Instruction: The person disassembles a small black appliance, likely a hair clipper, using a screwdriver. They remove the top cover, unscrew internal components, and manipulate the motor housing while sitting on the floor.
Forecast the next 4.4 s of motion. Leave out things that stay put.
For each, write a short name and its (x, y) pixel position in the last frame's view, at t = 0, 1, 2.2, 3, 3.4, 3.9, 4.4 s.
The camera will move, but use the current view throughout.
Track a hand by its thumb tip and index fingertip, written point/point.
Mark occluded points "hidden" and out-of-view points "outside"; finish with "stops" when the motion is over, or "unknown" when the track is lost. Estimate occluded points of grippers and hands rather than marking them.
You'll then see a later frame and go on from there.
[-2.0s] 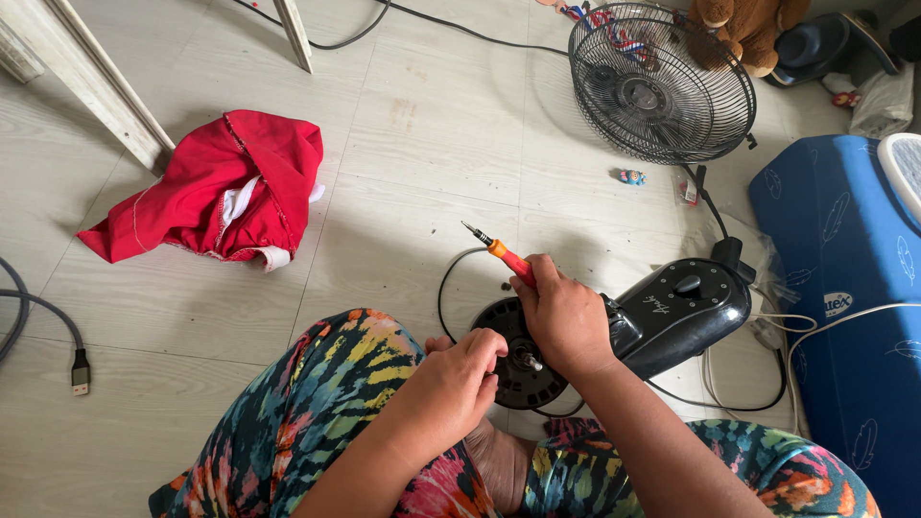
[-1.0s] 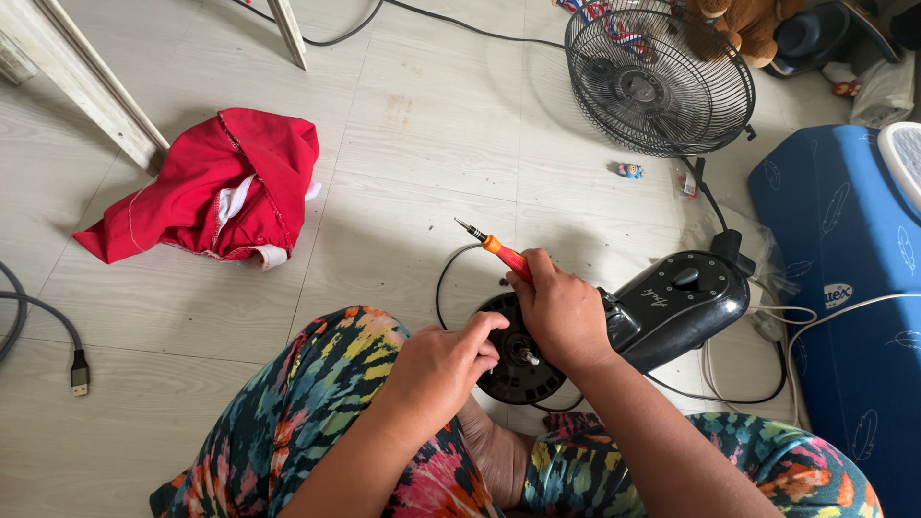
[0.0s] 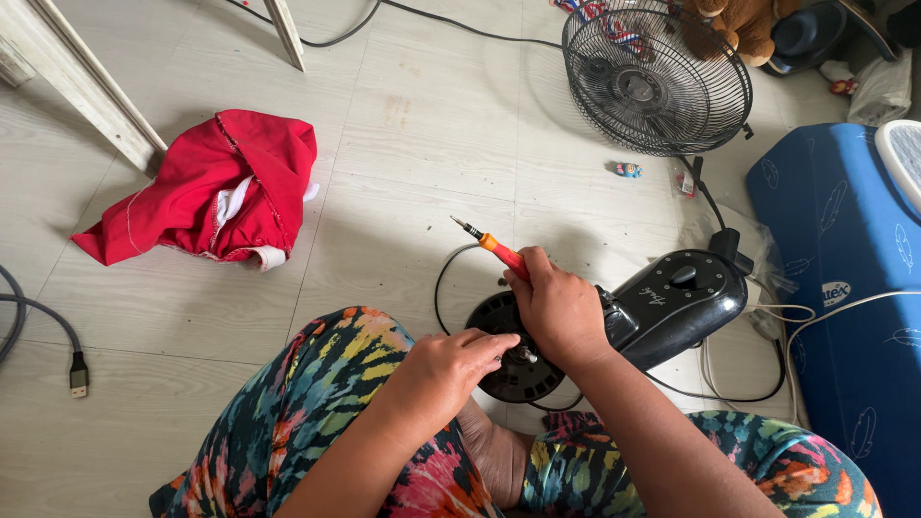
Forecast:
left hand: (500, 367)/(517, 336) (490, 365)/(507, 330) (494, 363)/(497, 353) (491, 372)/(495, 362) (496, 365)/(494, 361) (488, 357)/(480, 313) (490, 355)/(510, 291)

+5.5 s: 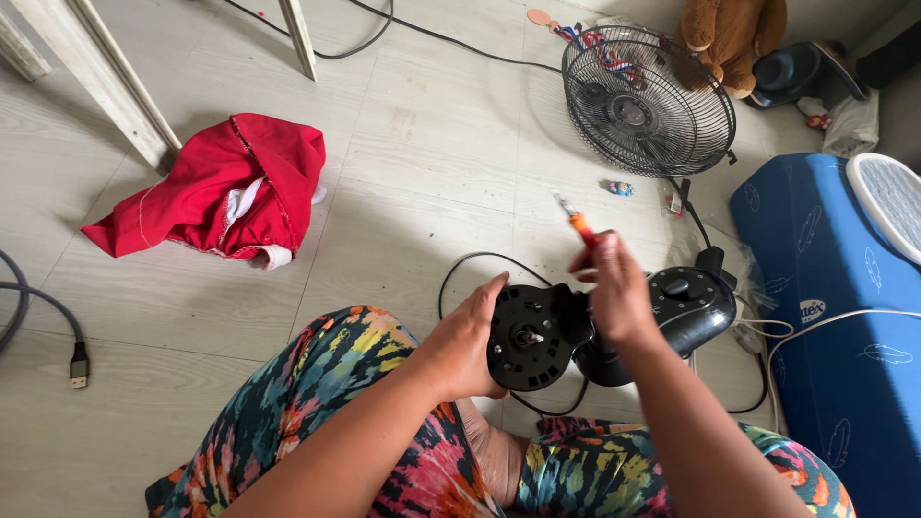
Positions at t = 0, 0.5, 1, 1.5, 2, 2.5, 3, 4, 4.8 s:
red and orange screwdriver: (584, 233) (587, 293) (516, 317) (517, 316) (519, 315) (508, 325) (515, 320) (531, 310) (514, 325)
right hand: (607, 234)/(581, 256) (595, 301)/(595, 266) (522, 326)/(516, 287) (523, 325)/(516, 288) (526, 324)/(519, 287) (515, 333)/(500, 303) (524, 330)/(510, 296) (542, 317)/(535, 286) (521, 336)/(504, 312)

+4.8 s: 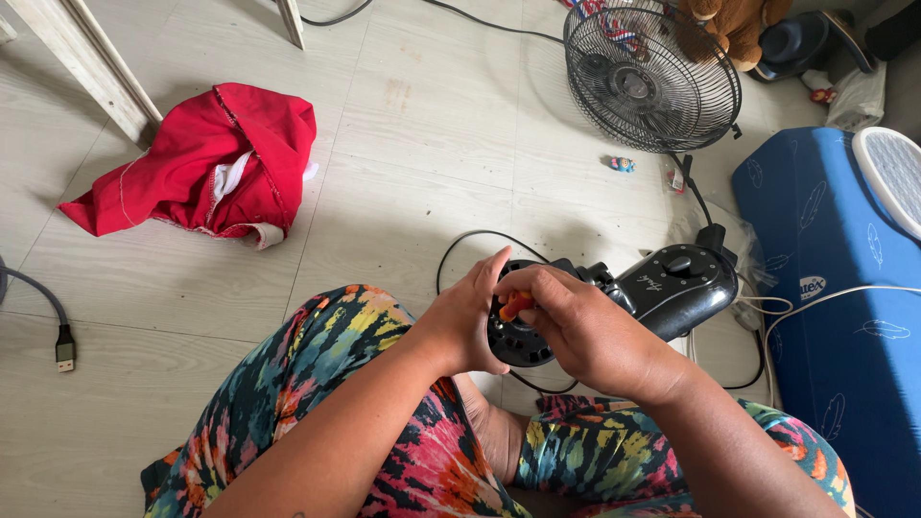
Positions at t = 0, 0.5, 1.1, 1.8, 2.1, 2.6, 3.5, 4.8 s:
left hand: (506, 372)/(503, 243) (505, 372)/(504, 244) (506, 370)/(503, 239) (505, 368)/(505, 249) (505, 367)/(500, 241) (507, 368)/(500, 239) (507, 368)/(500, 239) (499, 364)/(516, 258)
right hand: (521, 316)/(503, 291) (507, 325)/(514, 291) (503, 317)/(508, 277) (498, 318)/(493, 268) (509, 306)/(500, 274) (512, 305)/(501, 273) (512, 308)/(497, 278) (507, 325)/(480, 303)

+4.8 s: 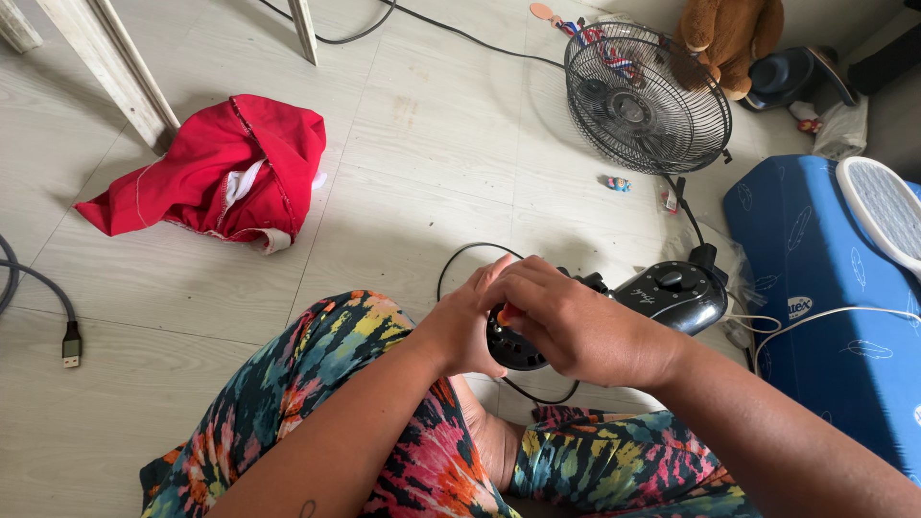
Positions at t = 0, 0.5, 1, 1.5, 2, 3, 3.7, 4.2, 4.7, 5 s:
red and orange screwdriver: (509, 314) (507, 318) (504, 320) hidden hidden (513, 315) (510, 324) (517, 316) (518, 319) (538, 329)
black electric fan body with motor housing: (597, 308) (592, 311) (590, 312) (590, 314) (590, 313) (589, 314) (590, 315) (592, 317) (598, 325) (597, 331)
left hand: (501, 372)/(519, 270) (506, 372)/(513, 261) (503, 375)/(502, 254) (502, 375)/(505, 264) (501, 375)/(503, 255) (502, 376)/(504, 254) (500, 377)/(504, 255) (502, 376)/(507, 258) (512, 374)/(523, 280) (514, 378)/(532, 274)
right hand: (512, 330)/(487, 308) (509, 327)/(485, 303) (509, 338)/(527, 316) (507, 343)/(526, 311) (512, 335)/(497, 302) (546, 322)/(514, 313) (520, 334)/(496, 310) (513, 317)/(531, 299) (526, 312)/(518, 299) (552, 337)/(527, 296)

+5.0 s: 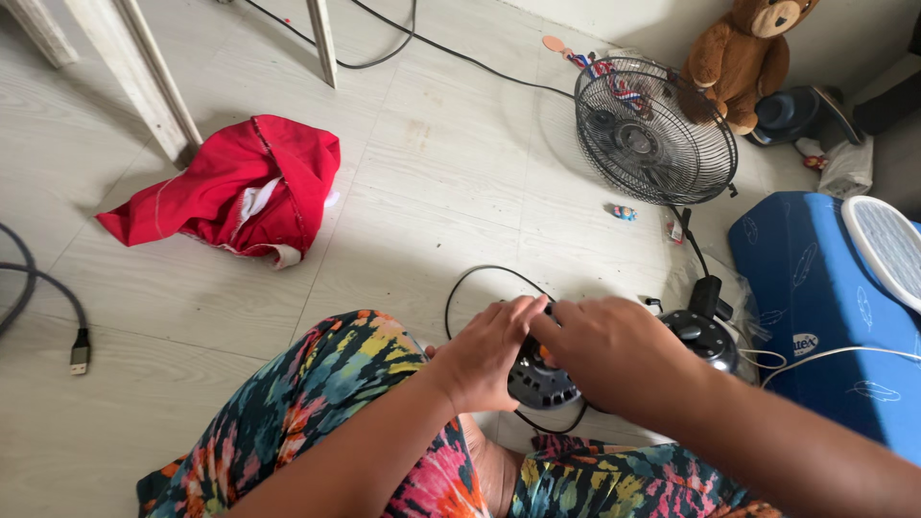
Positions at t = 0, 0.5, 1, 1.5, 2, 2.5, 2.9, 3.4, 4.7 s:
red and orange screwdriver: (547, 351) (614, 414) (619, 446) (618, 464) (634, 457) (629, 456) (621, 456) (606, 459) (610, 460)
black electric fan body with motor housing: (604, 355) (617, 372) (627, 372) (635, 373) stops
left hand: (521, 399)/(542, 297) (551, 433)/(584, 347) (563, 440)/(594, 356) (565, 442)/(595, 372) (570, 434)/(598, 369) (567, 436)/(595, 368) (573, 438)/(595, 385) (565, 435)/(587, 370) (568, 430)/(571, 385)
right hand: (561, 359)/(537, 318) (608, 432)/(617, 417) (620, 466)/(625, 445) (612, 482)/(627, 464) (650, 506)/(646, 463) (619, 476)/(647, 484) outside/(633, 477) (597, 475)/(627, 493) (596, 480)/(624, 483)

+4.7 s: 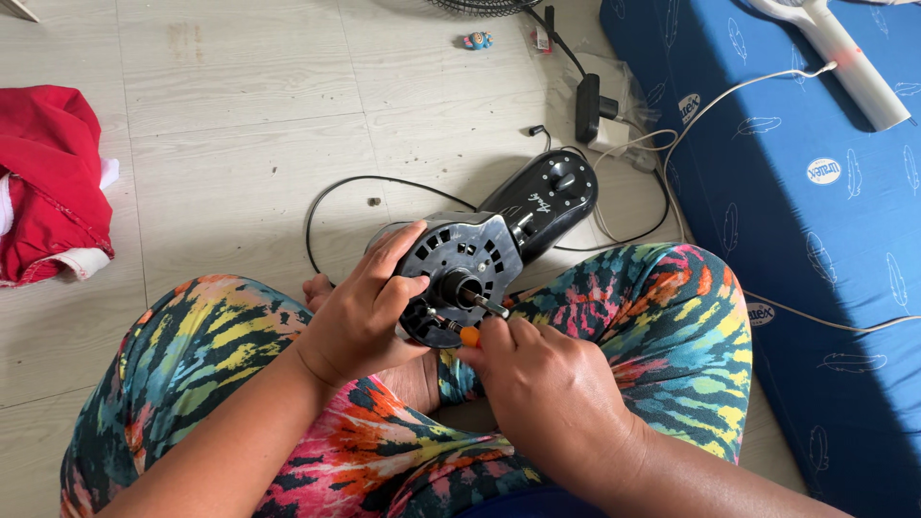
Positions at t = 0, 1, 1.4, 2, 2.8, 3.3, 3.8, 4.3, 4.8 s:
red and orange screwdriver: (479, 341) (474, 330) (468, 333) (484, 367) (439, 338) (470, 407) (484, 379) (483, 324) (477, 324)
left hand: (445, 325)/(418, 284) (444, 320)/(419, 286) (446, 320)/(418, 281) (438, 341)/(420, 281) (438, 332)/(422, 277) (441, 331)/(414, 275) (434, 321)/(415, 278) (437, 326)/(422, 279) (438, 307)/(433, 275)
right hand: (470, 366)/(498, 357) (497, 372)/(486, 342) (488, 376)/(479, 338) (476, 372)/(484, 341) (430, 337)/(439, 311) (463, 407)/(454, 385) (474, 372)/(464, 354) (455, 327)/(458, 314) (455, 318)/(461, 305)

